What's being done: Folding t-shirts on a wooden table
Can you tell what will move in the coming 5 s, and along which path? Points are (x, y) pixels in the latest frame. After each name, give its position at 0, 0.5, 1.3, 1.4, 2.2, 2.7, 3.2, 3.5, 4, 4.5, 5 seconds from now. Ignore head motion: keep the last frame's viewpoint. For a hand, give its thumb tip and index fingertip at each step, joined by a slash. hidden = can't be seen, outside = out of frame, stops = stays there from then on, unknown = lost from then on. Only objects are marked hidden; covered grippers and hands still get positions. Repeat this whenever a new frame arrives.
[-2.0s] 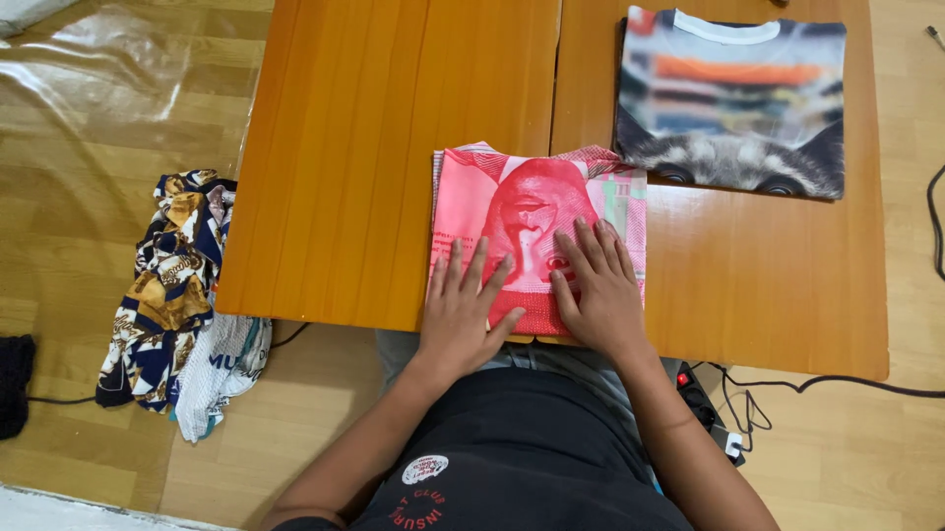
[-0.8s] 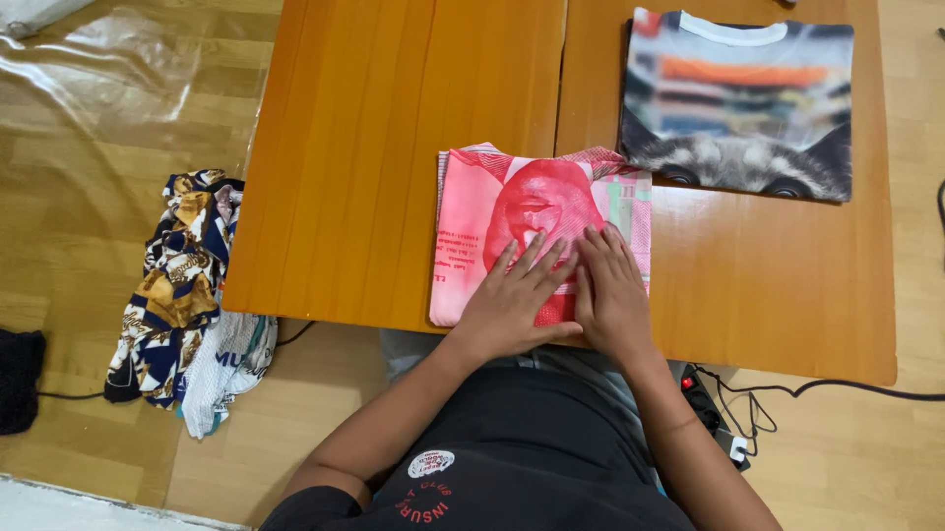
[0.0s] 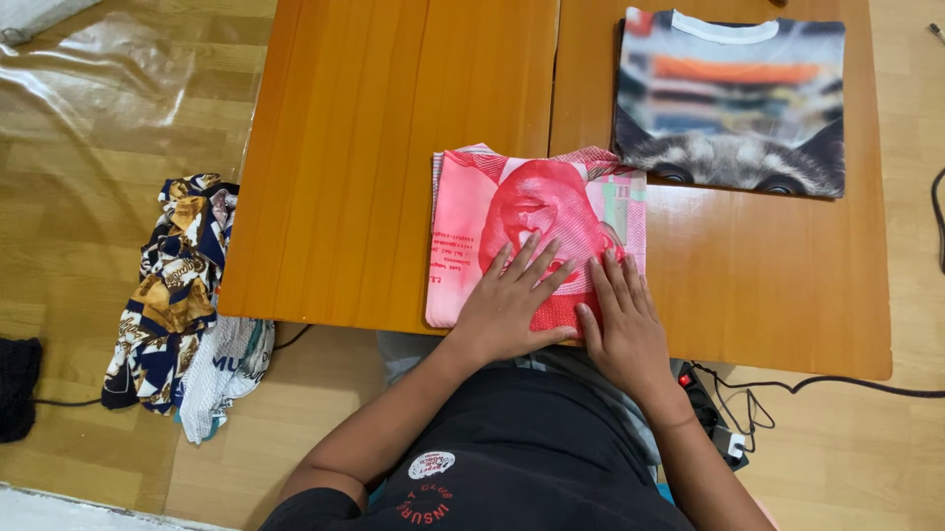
left hand: (573, 336)/(574, 263) (507, 321)/(507, 269) (439, 329)/(433, 307) (442, 331)/(439, 314) (426, 321)/(427, 322) (422, 333)/(418, 334) (452, 170)/(438, 176) (449, 172)/(440, 181) (446, 177)/(433, 175) (466, 193)/(478, 161) (478, 200)/(481, 162)
right hand: (578, 309)/(589, 263) (578, 308)/(589, 262) (579, 306)/(590, 261) (578, 306)/(589, 261) (579, 306)/(590, 261) (579, 303)/(588, 260) (633, 184)/(641, 183) (630, 187)/(644, 184) (639, 184)/(645, 183) (455, 277)/(462, 233) (457, 324)/(456, 255)

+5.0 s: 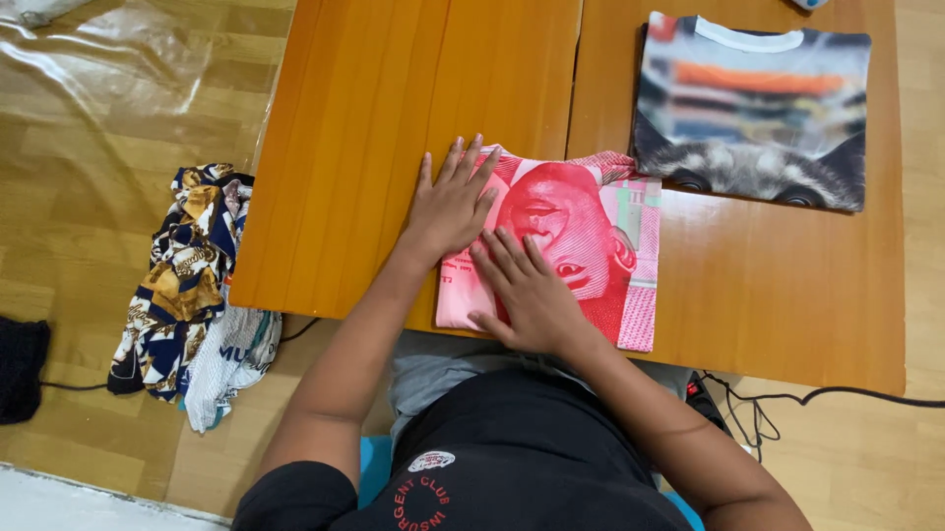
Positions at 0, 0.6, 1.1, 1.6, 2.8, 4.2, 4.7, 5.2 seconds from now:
left hand: (494, 191)/(498, 153) (496, 191)/(494, 155) (520, 293)/(513, 245) (493, 315)/(491, 264) (447, 306)/(453, 302) (527, 271)/(516, 230) (507, 198)/(478, 162) (490, 172)/(458, 137)
right hand: (469, 316)/(471, 247) (476, 328)/(468, 277) (499, 315)/(483, 272) (485, 318)/(479, 268) (486, 315)/(465, 277) (497, 320)/(481, 285) (491, 321)/(466, 284) (493, 322)/(463, 284)

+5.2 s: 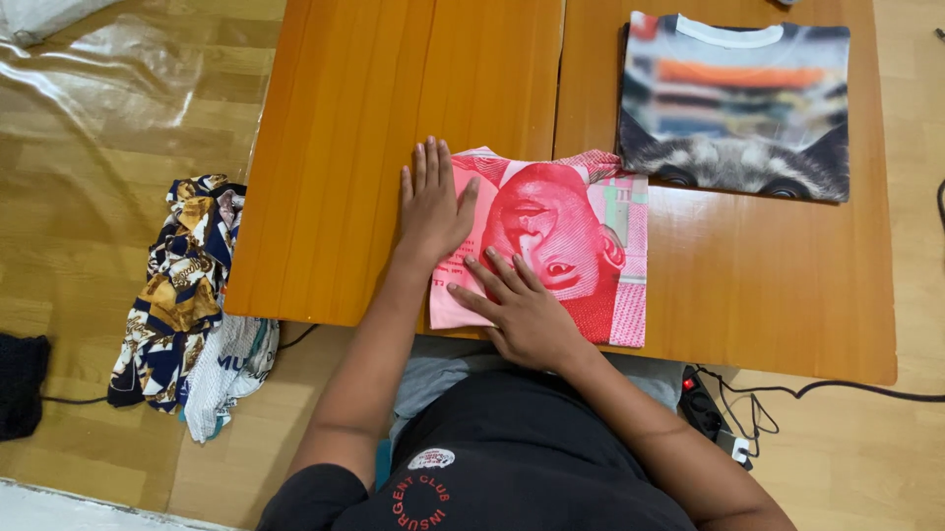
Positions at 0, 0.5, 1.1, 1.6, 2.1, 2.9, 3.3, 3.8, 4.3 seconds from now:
left hand: (476, 181)/(444, 147) (502, 235)/(500, 195) (513, 209)/(497, 158) (513, 209)/(500, 161) (586, 278)/(588, 233) (588, 293)/(587, 240) (599, 328)/(626, 279) (630, 344)/(626, 323) (643, 348)/(638, 322)
right hand: (483, 329)/(452, 291) (484, 330)/(465, 297) (483, 331)/(456, 293) (496, 360)/(470, 329) (579, 279)/(586, 235) (590, 319)/(610, 271) (611, 290)/(620, 253) (566, 264)/(596, 220) (573, 209)/(609, 165)

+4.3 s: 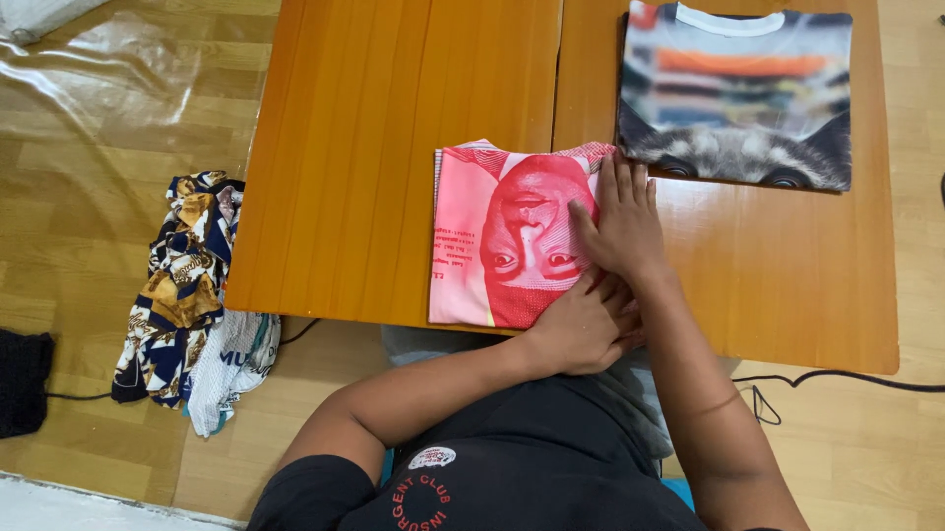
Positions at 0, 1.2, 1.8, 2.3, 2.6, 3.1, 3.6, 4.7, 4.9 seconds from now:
pink banknote-print t-shirt: (540, 239) (540, 239) (540, 239) (543, 238) (556, 236) (573, 238) (561, 263) (541, 224) (542, 224)
left hand: (643, 341)/(639, 316) (565, 233)/(569, 189) (477, 246)/(449, 201) (472, 247)/(450, 216) (488, 237)/(493, 196) (497, 244)/(519, 220) (484, 213)/(506, 201) (452, 190)/(450, 160) (453, 190)/(451, 160)
right hand: (572, 204)/(608, 160) (575, 205)/(589, 163) (573, 204)/(589, 163) (573, 205)/(590, 163) (519, 221)/(526, 189) (577, 207)/(552, 214) (653, 209)/(599, 187) (642, 216)/(654, 164) (634, 210)/(649, 168)

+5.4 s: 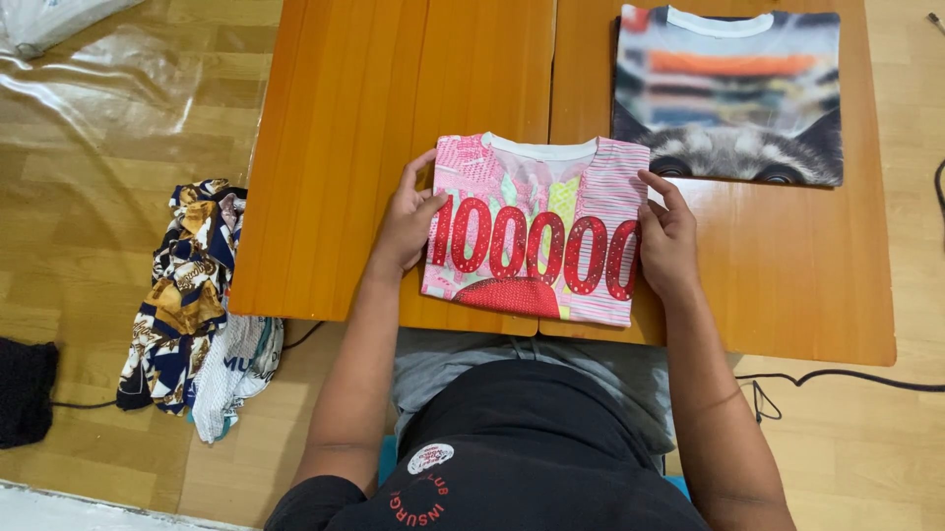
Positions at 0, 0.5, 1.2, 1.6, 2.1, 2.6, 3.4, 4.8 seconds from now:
left hand: (444, 198)/(433, 153) (447, 203)/(461, 183) (442, 258)/(432, 226) (440, 281)/(429, 248) (480, 264)/(472, 237) (535, 271)/(538, 222) (534, 271)/(537, 221) (491, 216)/(485, 179)
right hand: (641, 213)/(642, 174) (639, 219)/(641, 172) (615, 253)/(632, 220) (612, 268)/(632, 233) (604, 255)/(617, 212) (539, 261)/(541, 218) (538, 260)/(541, 221) (525, 269)/(540, 221)

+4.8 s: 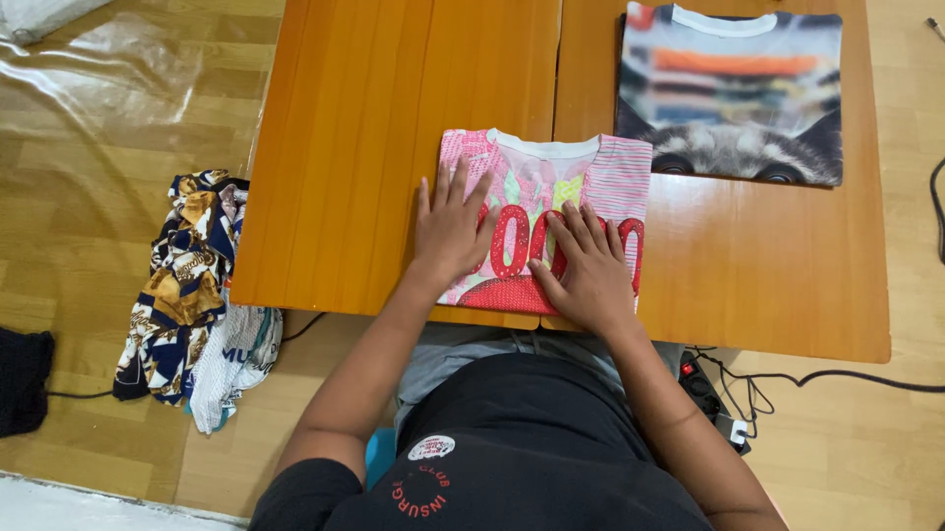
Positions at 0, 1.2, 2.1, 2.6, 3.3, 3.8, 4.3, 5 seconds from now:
left hand: (497, 210)/(492, 173) (488, 173)/(464, 137) (473, 167)/(458, 140) (523, 246)/(510, 197) (501, 294)/(485, 286) (500, 196)/(485, 155) (501, 213)/(474, 159) (529, 272)/(519, 218)

